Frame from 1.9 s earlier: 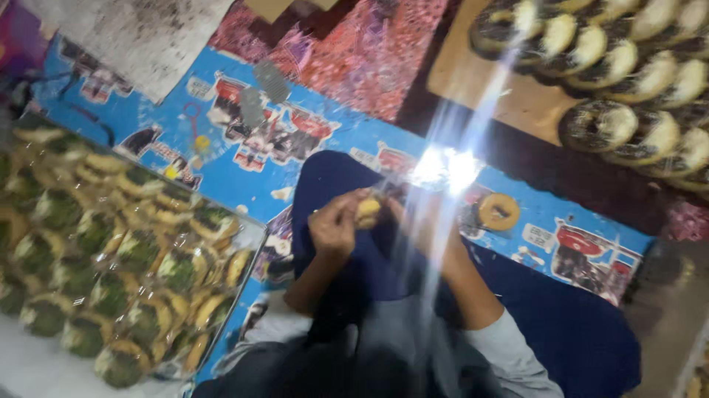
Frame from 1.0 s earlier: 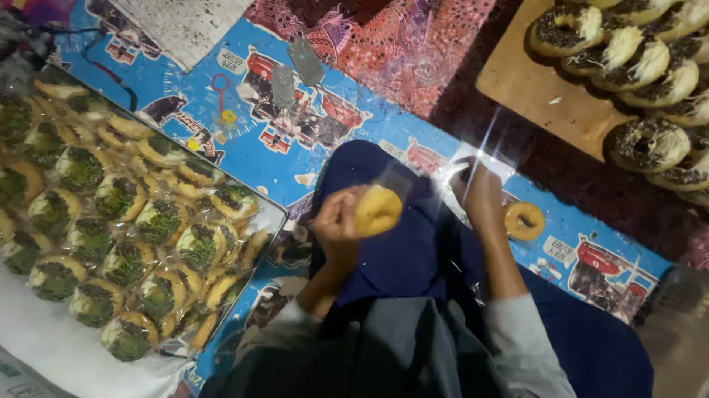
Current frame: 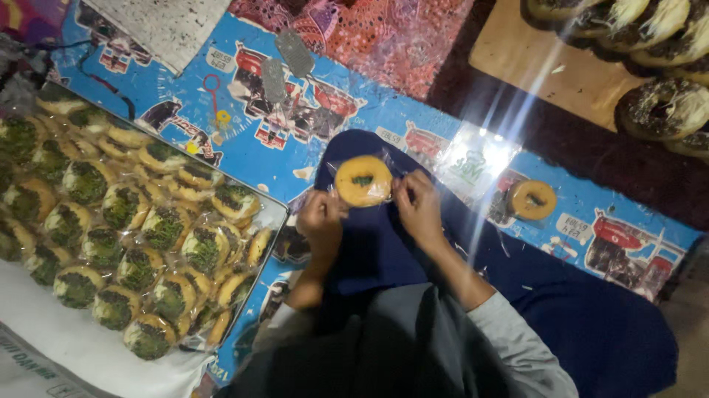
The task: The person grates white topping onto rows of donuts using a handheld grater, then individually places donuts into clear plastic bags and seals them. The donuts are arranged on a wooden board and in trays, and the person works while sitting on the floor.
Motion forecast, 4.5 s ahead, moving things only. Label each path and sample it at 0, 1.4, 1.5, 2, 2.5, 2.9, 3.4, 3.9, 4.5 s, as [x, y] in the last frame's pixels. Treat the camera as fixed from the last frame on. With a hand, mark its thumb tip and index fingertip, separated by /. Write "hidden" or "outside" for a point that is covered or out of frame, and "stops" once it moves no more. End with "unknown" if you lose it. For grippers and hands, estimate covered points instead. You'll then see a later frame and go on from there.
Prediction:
bagged ring donut: [533, 200] [643, 211] [678, 228] outside hidden hidden hidden hidden hidden
bagged ring donut: [363, 181] [616, 190] [672, 216] outside outside stops
chocolate and cheese donut: [662, 109] [662, 109] [662, 109] [662, 109] [662, 109] [662, 109] [662, 109] [662, 109] [658, 74]
clear plastic bag with green logo: hidden hidden hidden [473, 140] [492, 139] [499, 136] [514, 142] [571, 118] [521, 93]
left hand: [336, 189]/[338, 204] [573, 236]/[616, 214] [589, 233]/[623, 209] [468, 116]/[476, 102] [486, 124]/[491, 124] [512, 136]/[506, 102] [497, 134]/[495, 126] [539, 142]/[544, 112] [489, 58]/[530, 58]
right hand: [397, 176]/[404, 187] [608, 195]/[592, 184] [693, 227]/[685, 208] outside [532, 124]/[577, 107] [513, 134]/[508, 129] [548, 151]/[540, 141] [558, 148]/[602, 104] [653, 109]/outside

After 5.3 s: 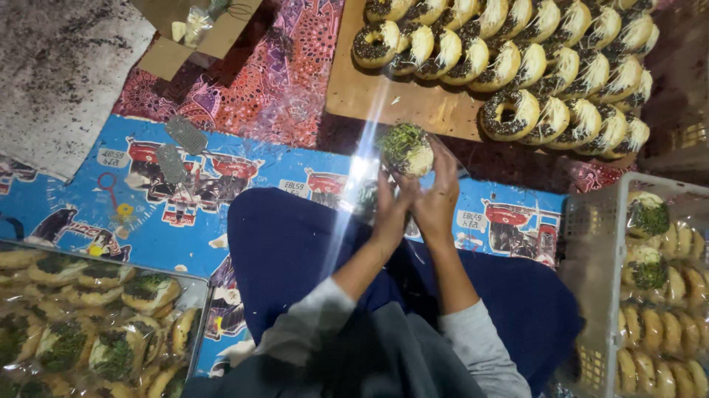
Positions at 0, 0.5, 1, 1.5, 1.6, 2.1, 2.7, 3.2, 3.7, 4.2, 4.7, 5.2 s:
chocolate and cheese donut: [405, 150] [338, 198] [260, 267] [244, 255] [264, 241] [278, 259] [310, 215] [428, 203] hidden hidden hidden [428, 210]
clear plastic bag with green logo: [408, 155] [344, 201] [265, 261] [250, 250] [269, 239] [280, 256] [311, 216] [428, 203] hidden hidden hidden [428, 210]
clear plastic bag with green logo: hidden hidden hidden hidden hidden hidden hidden [382, 196] [385, 190] [397, 179] [427, 166] [419, 136]
left hand: [407, 180]/[387, 156] [353, 234]/[351, 215] [258, 240]/[263, 232] [241, 250]/[245, 236] [262, 258]/[259, 242] [251, 237]/[262, 235] [297, 236]/[296, 238] [378, 174]/[386, 165] [394, 181]/[397, 178] [387, 160]/[386, 153] [426, 133]/[420, 128] [383, 113]/[411, 112]
right hand: [406, 173]/[433, 139] [363, 220]/[369, 189] [266, 249]/[264, 239] [327, 233]/[323, 214] [309, 264]/[307, 227] [301, 217]/[304, 226] [373, 217]/[370, 211] [444, 189]/[449, 184] [412, 176]/[423, 164] [411, 179]/[418, 162] [423, 193]/[425, 166] [521, 149]/[544, 107]

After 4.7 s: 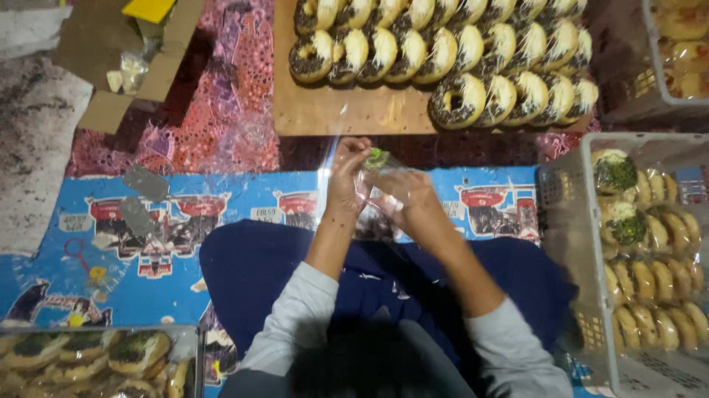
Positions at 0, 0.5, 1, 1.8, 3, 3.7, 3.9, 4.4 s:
chocolate and cheese donut: [456, 102] [463, 111] [399, 176] [380, 163] [236, 314] [216, 295] [216, 294] [255, 294]
clear plastic bag with green logo: [377, 175] [365, 138] [341, 139] [363, 173] [193, 326] [160, 310] [163, 309] [236, 293]
left hand: [369, 141]/[363, 137] [327, 127]/[353, 121] [322, 134]/[330, 125] [393, 205]/[341, 182] [228, 276]/[232, 266] [218, 281]/[221, 269] [226, 279]/[229, 270] [199, 286]/[214, 272]
right hand: [377, 202]/[373, 176] [469, 138]/[481, 94] [388, 197]/[418, 152] [374, 183]/[409, 143] [237, 289]/[233, 281] [251, 280]/[235, 262] [241, 266]/[223, 241] [278, 286]/[272, 269]

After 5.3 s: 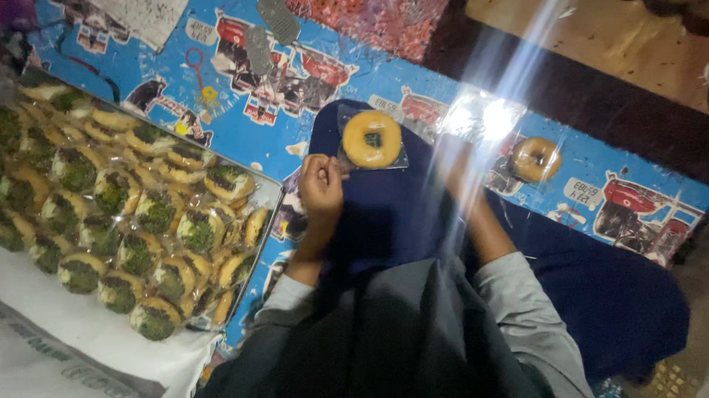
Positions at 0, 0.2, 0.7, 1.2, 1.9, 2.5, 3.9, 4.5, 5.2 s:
chocolate and cheese donut: [535, 159] [535, 159] [552, 170] [634, 171] outside hidden hidden hidden hidden
chocolate and cheese donut: [371, 139] [403, 139] [565, 157] [636, 148] outside outside outside outside hidden
chocolate and cheese donut: outside outside outside outside outside outside outside [649, 77] [428, 151]
clear plastic bag with green logo: [535, 159] [535, 159] [552, 170] [634, 171] outside hidden hidden hidden hidden
clear plastic bag with green logo: [371, 137] [403, 139] [565, 157] [636, 148] outside outside outside outside hidden
clear plastic bag with green logo: hidden hidden hidden hidden [469, 122] [539, 121] [628, 53] [654, 81] [434, 153]
left hand: [335, 165]/[335, 172] [362, 163]/[363, 168] [538, 155]/[518, 155] [573, 181]/[604, 144] [471, 97]/[480, 87] [558, 134]/[568, 108] [577, 14]/[626, 20] [635, 100]/[628, 65] [419, 157]/[424, 151]
right hand: [446, 147]/[448, 154] [438, 164]/[443, 161] [556, 154]/[567, 154] [598, 157]/[559, 151] outside [567, 122]/[568, 113] outside [629, 123]/outside [452, 160]/[463, 144]

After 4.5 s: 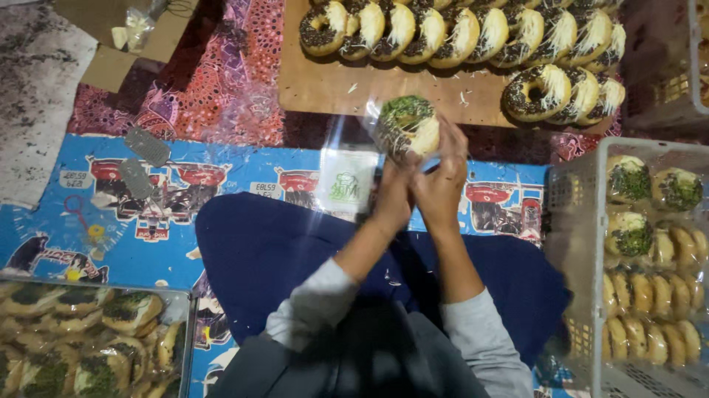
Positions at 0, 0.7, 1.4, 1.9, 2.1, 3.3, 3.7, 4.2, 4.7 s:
chocolate and cheese donut: [409, 127] [273, 229] [252, 277] [255, 276] [256, 273] [390, 205] stops
clear plastic bag with green logo: [405, 130] [278, 229] [254, 268] [253, 272] [256, 270] [390, 205] stops
clear plastic bag with green logo: hidden hidden hidden hidden hidden [358, 193] [348, 191] [333, 175] [308, 129]
left hand: [398, 147]/[397, 122] [257, 236]/[261, 230] [221, 266]/[224, 259] [191, 257]/[217, 239] [229, 251]/[242, 247] [346, 179]/[353, 169] [347, 179]/[353, 171] [321, 152]/[312, 139] [295, 110]/[299, 94]
right hand: [404, 162]/[440, 122] [297, 228]/[303, 212] [275, 211]/[269, 200] [270, 254]/[265, 237] [269, 238]/[261, 237] [402, 184]/[417, 171] [362, 161]/[381, 152] [336, 167]/[335, 149] [321, 163]/[302, 141]

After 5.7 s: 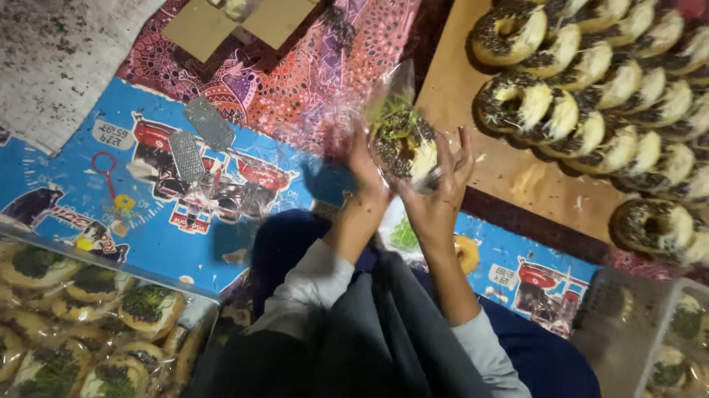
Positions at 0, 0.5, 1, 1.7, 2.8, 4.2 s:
chocolate and cheese donut: [403, 144] [441, 193] [327, 364] [352, 389] [345, 382] [408, 306]
clear plastic bag with green logo: [399, 127] [446, 199] [328, 322] [343, 339] [325, 336] [389, 285]
left hand: [362, 117]/[401, 98] [448, 262]/[454, 244] [301, 298]/[315, 290] [313, 321]/[320, 311] [296, 311]/[306, 302] [366, 304]/[365, 310]
right hand: [395, 175]/[439, 130] [436, 221]/[480, 182] [339, 320]/[344, 314] [367, 321]/[363, 305] [351, 301]/[337, 300] [419, 285]/[413, 278]

